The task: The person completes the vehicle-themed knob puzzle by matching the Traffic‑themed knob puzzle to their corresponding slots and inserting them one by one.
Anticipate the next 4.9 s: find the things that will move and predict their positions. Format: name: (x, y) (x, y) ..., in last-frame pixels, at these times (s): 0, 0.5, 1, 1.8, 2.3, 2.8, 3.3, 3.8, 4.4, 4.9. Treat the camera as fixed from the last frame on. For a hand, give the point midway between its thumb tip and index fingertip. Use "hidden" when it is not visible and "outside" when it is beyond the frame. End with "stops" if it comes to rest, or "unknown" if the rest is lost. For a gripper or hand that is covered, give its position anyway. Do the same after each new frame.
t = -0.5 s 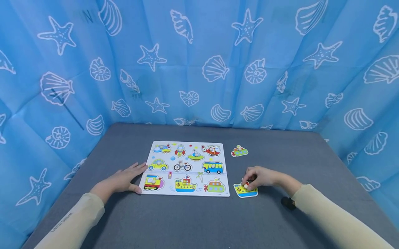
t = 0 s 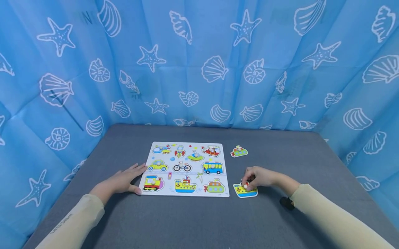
yellow and blue ship puzzle piece: (245, 190) (243, 186) (231, 186) (216, 185) (209, 186) (200, 188) (196, 189) (191, 189) (186, 185) (185, 185)
right hand: (248, 189) (245, 184) (234, 184) (219, 182) (211, 183) (203, 185) (198, 187) (192, 187) (187, 184) (189, 181)

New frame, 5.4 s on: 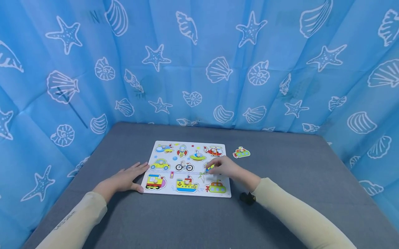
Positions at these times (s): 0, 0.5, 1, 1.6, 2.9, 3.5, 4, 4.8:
green submarine puzzle piece: (242, 153) (242, 153) (241, 152) (241, 153) (242, 157) (243, 161) (242, 163) (238, 170)
right hand: (211, 170) (226, 162) (238, 155) (246, 150) (246, 154) (248, 158) (247, 161) (242, 168)

